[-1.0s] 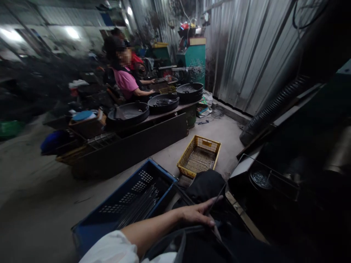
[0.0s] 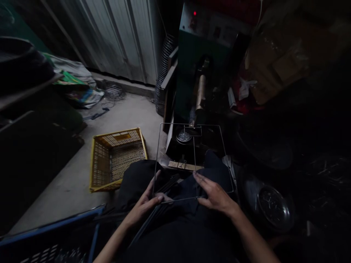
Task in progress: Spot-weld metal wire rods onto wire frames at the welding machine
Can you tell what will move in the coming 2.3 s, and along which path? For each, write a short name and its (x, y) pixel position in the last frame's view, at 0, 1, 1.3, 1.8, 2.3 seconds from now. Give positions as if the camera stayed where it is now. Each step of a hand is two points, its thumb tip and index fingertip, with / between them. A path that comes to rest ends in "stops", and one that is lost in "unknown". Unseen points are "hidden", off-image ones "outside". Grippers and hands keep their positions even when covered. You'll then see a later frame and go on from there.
rectangular wire frame: (192, 161) (192, 152) (192, 150) (191, 138) (190, 110)
straight metal wire rod: (195, 162) (196, 153) (196, 151) (195, 141) (192, 112)
left hand: (162, 195)/(155, 175) (165, 181)/(158, 165) (164, 178)/(158, 163) (167, 164)/(160, 149) (168, 126)/(165, 116)
right hand: (201, 198)/(194, 174) (201, 186)/(194, 164) (200, 183)/(194, 161) (198, 169)/(195, 150) (200, 131)/(200, 121)

